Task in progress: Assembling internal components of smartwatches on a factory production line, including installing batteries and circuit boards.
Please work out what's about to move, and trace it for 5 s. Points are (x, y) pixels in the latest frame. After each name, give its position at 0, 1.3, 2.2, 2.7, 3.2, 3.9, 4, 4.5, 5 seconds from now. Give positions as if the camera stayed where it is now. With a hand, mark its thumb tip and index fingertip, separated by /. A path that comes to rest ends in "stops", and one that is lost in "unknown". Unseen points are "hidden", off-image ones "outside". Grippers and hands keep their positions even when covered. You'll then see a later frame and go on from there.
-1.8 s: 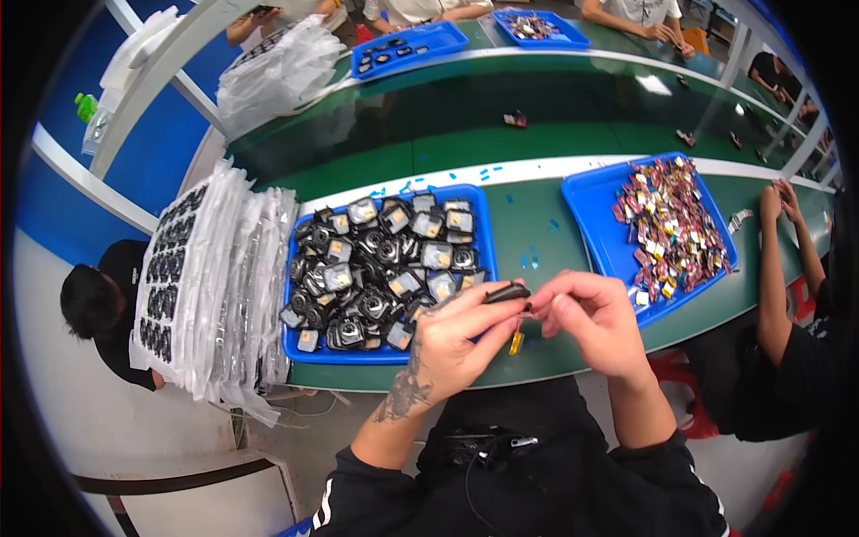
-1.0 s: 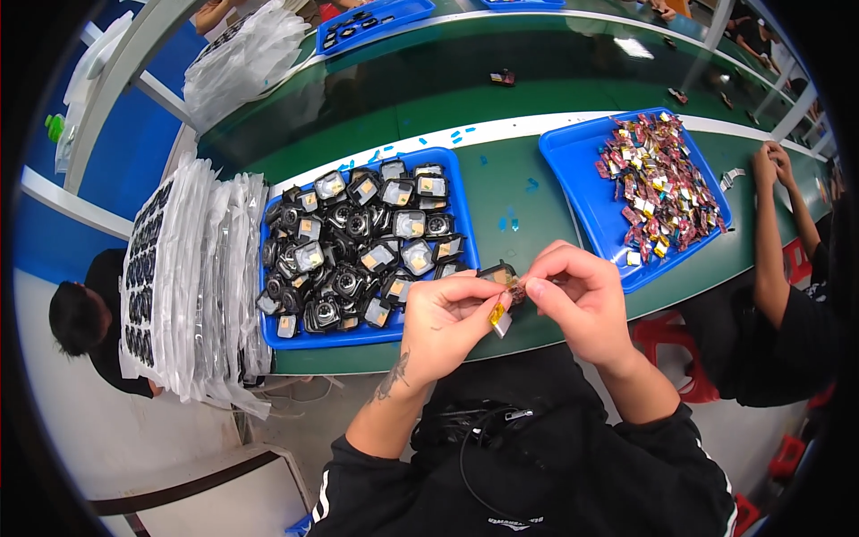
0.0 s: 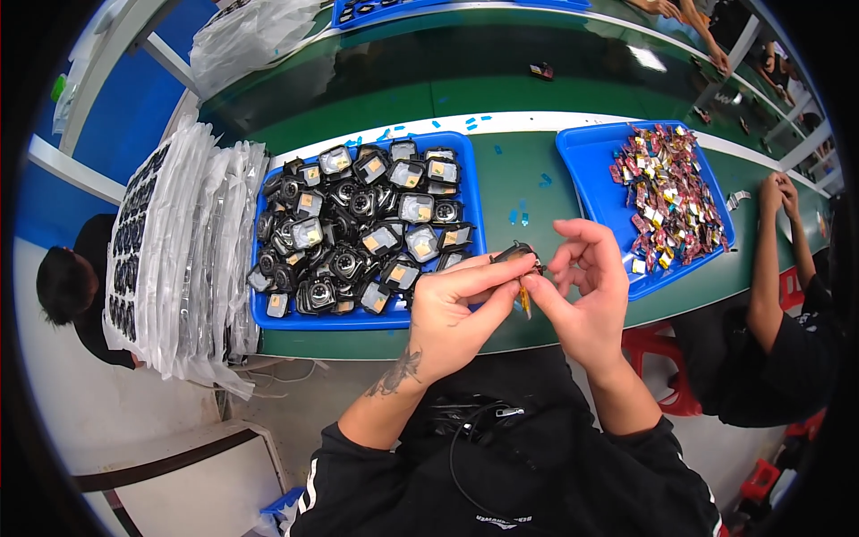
black watch case with circuit board and battery: (518, 262) (570, 258) (519, 164) (495, 74) (523, 71) (585, 69) stops
black smartwatch case: hidden hidden hidden hidden hidden (421, 286) (448, 310) (461, 258) (486, 243)
left hand: (510, 285)/(530, 257) (471, 284)/(462, 247) (476, 264)/(436, 207) (456, 331)/(465, 324) (489, 325)/(502, 311) (391, 276)/(394, 235) (440, 281)/(460, 267) (463, 252)/(465, 235) (494, 242)/(501, 217)
right hand: (527, 280)/(555, 230) (501, 291)/(516, 249) (517, 195)/(514, 158) (491, 94)/(504, 84) (503, 86)/(506, 84) (464, 299)/(450, 286) (481, 312)/(468, 289) (601, 158)/(609, 149) (646, 173)/(657, 175)

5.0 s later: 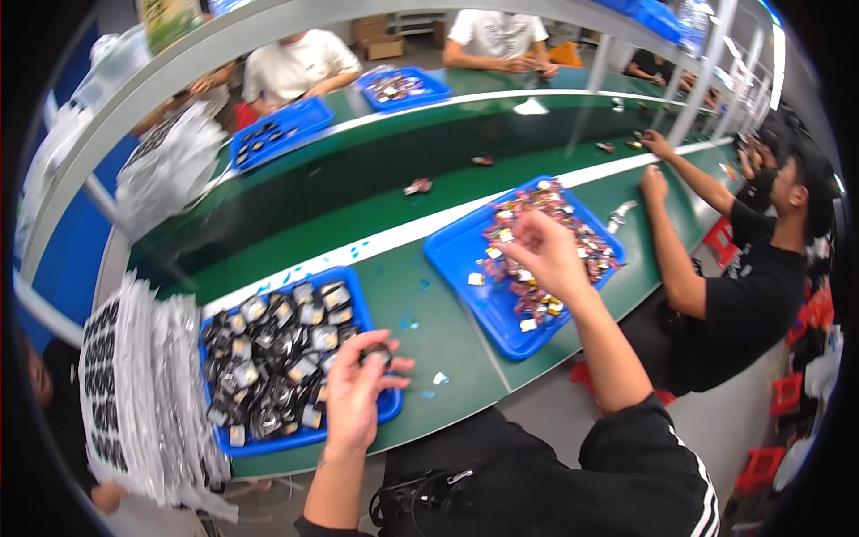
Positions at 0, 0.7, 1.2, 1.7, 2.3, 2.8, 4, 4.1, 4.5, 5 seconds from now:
black smartwatch case: (376, 357) (385, 380) (388, 369) (385, 366) (371, 362) (379, 364) (402, 350) (399, 351) (407, 364) (384, 346)
red circuit board with battery: (513, 238) (427, 401) (423, 383) (418, 380) (403, 370) (411, 378) (403, 372) stops
left hand: (381, 356)/(383, 333) (420, 405)/(415, 393) (427, 393)/(422, 383) (424, 390)/(417, 382) (411, 382)/(404, 377) (413, 385)/(414, 381) (401, 377)/(395, 338) (400, 377)/(394, 340) (402, 381)/(403, 344) (373, 362)/(359, 325)
right hand: (503, 247)/(514, 244) (407, 391)/(420, 379) (428, 376)/(429, 363) (426, 375)/(427, 363) (431, 409)/(429, 405) (420, 369)/(405, 356) (414, 363)/(407, 356) (411, 364)/(404, 357) (413, 372)/(421, 363) (415, 379)/(419, 353)

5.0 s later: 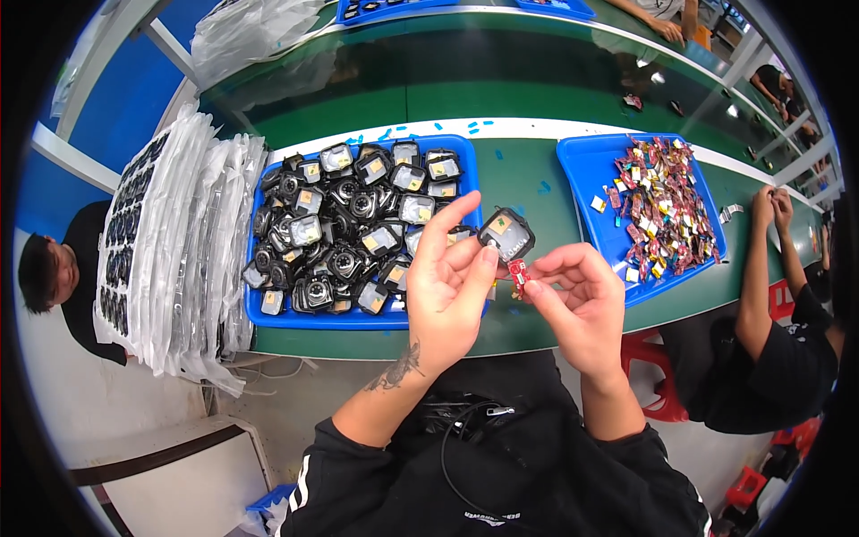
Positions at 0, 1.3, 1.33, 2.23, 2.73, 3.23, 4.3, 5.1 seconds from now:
black smartwatch case: (506, 235) (512, 277) (514, 276) (506, 180) (507, 87) (553, 78) stops
red circuit board with battery: (518, 275) (530, 296) (531, 296) (504, 194) (500, 86) (549, 78) stops
black smartwatch case: hidden hidden hidden hidden hidden (480, 241) (537, 201) (504, 234)
red circuit board with battery: hidden hidden hidden hidden hidden hidden (592, 249) (550, 261)
left hand: (489, 251)/(485, 201) (517, 299)/(524, 277) (517, 298)/(525, 273) (472, 250)/(462, 191) (452, 184)/(450, 171) (472, 245)/(472, 219) (573, 254)/(573, 231) (542, 276)/(540, 261)
right hand: (525, 287)/(537, 258) (539, 302)/(549, 271) (538, 299)/(555, 263) (523, 183)/(529, 130) (502, 86)/(521, 75) (517, 199)/(507, 181) (602, 241)/(606, 234) (557, 268)/(564, 268)

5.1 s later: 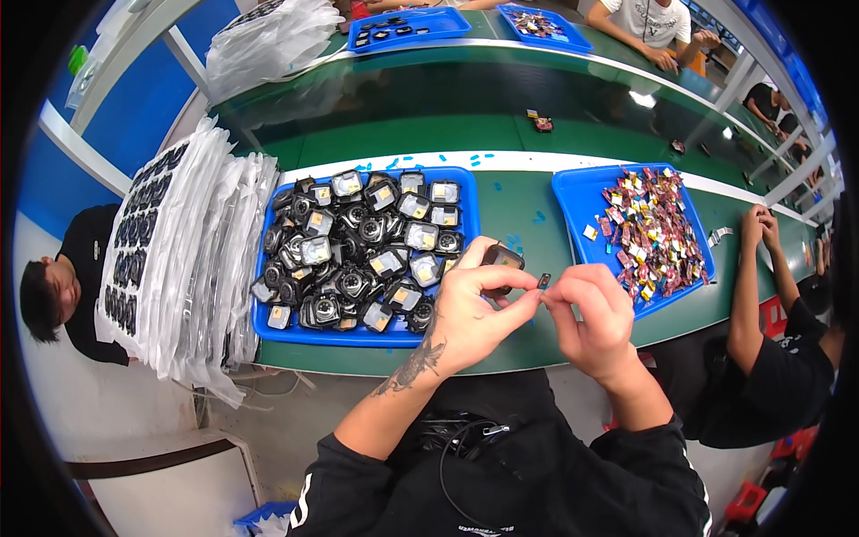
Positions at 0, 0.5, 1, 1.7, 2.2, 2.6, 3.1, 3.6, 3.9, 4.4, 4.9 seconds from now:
black smartwatch case: (502, 260) (497, 261) (502, 248) (537, 255) (535, 257) (537, 259) (517, 251) (519, 272) (516, 289) (514, 283) (510, 280)
red circuit board with battery: (544, 285) (540, 284) (544, 298) (531, 287) (532, 288) (531, 290) (526, 285) (529, 303) (528, 313) (529, 301) (521, 295)
left hand: (536, 299)/(535, 285) (530, 295)/(529, 288) (500, 247)/(503, 207) (526, 275)/(529, 233) (524, 277)/(527, 237) (523, 282)/(530, 243) (505, 272)/(490, 218) (512, 310)/(525, 277) (506, 317)/(518, 301) (517, 311)/(523, 294) (511, 305)/(520, 275)
right hand: (550, 291)/(556, 291) (551, 282)/(546, 272) (555, 281)/(557, 268) (541, 271)/(545, 262) (536, 275)/(538, 269) (535, 274)/(544, 270) (539, 304)/(553, 278) (544, 293)/(535, 283) (538, 301)/(534, 305) (531, 307)/(545, 282) (529, 302)/(548, 260)

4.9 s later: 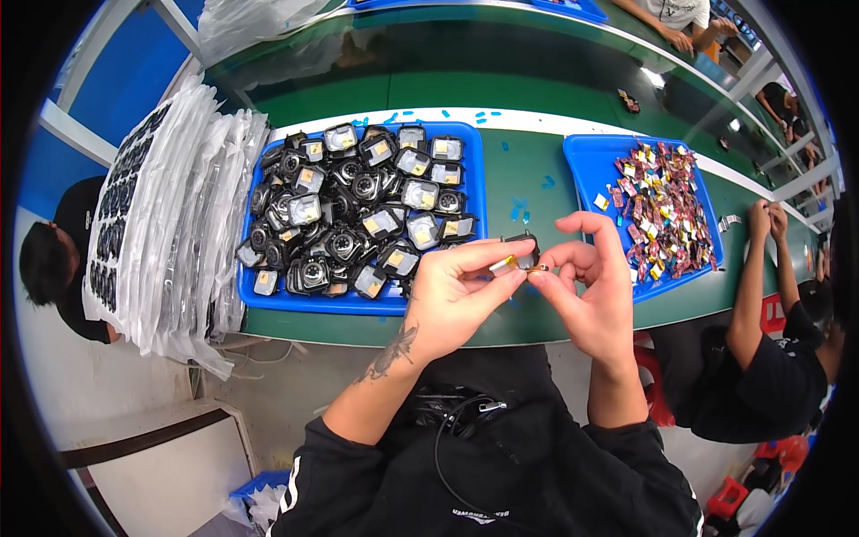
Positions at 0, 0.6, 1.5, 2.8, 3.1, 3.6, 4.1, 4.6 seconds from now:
black smartwatch case: (521, 250) (522, 244) (488, 82) (549, 29) stops
red circuit board with battery: (532, 267) (525, 249) (482, 81) (546, 29) stops
black smartwatch case: hidden hidden hidden (466, 256) (468, 261) (469, 265) (480, 230) (504, 238)
red circuit board with battery: hidden hidden hidden hidden (614, 227) (611, 247) (624, 219) (565, 271)
left hand: (518, 276)/(529, 244) (515, 264)/(525, 228) (387, 231)/(371, 220) (475, 254)/(471, 224) (482, 258)/(492, 236) (488, 271)/(496, 246) (522, 274)/(532, 239) (534, 265)/(538, 257)
right hand: (537, 275)/(561, 230) (526, 259)/(552, 215) (491, 76)/(511, 59) (637, 223)/(635, 221) (623, 245)/(629, 236) (609, 257)/(623, 249) (633, 214)/(629, 217) (584, 274)/(569, 242)

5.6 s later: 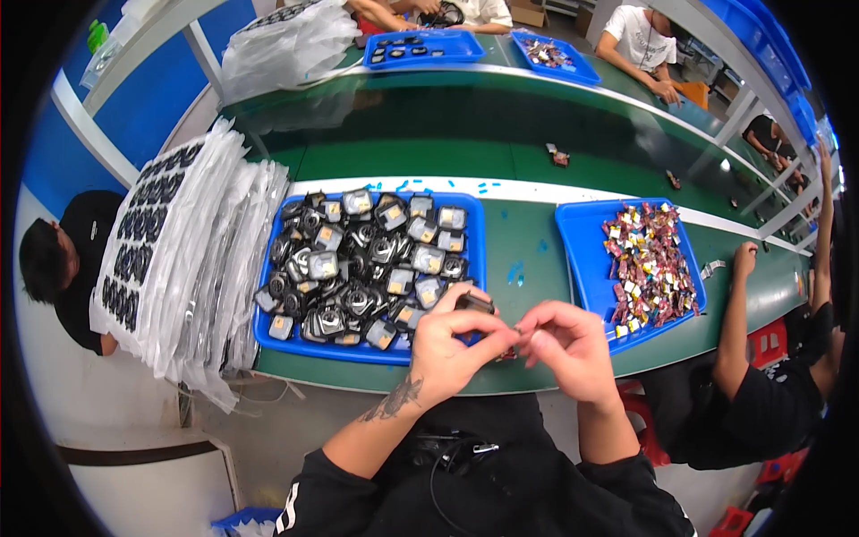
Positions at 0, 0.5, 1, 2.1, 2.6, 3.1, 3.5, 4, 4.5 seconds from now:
black smartwatch case: (474, 306) (454, 328) (466, 328) (463, 326) (462, 325) (465, 339) (453, 353) (473, 321) (485, 304)
red circuit board with battery: (515, 341) (493, 360) (511, 353) (503, 354) (497, 361) (494, 378) (502, 366) (512, 340) (494, 326)
left hand: (509, 342)/(505, 333) (487, 362)/(487, 348) (498, 356)/(496, 348) (501, 362)/(493, 350) (485, 366)/(481, 356) (480, 378)/(481, 366) (490, 375)/(489, 363) (504, 346)/(503, 337) (478, 327)/(472, 277)
right hand: (528, 338)/(520, 333) (506, 356)/(500, 362) (523, 333)/(514, 344) (513, 356)/(509, 349) (512, 360)/(508, 358) (510, 373)/(504, 375) (518, 313)/(530, 318) (510, 349)/(515, 332) (500, 328)/(497, 314)

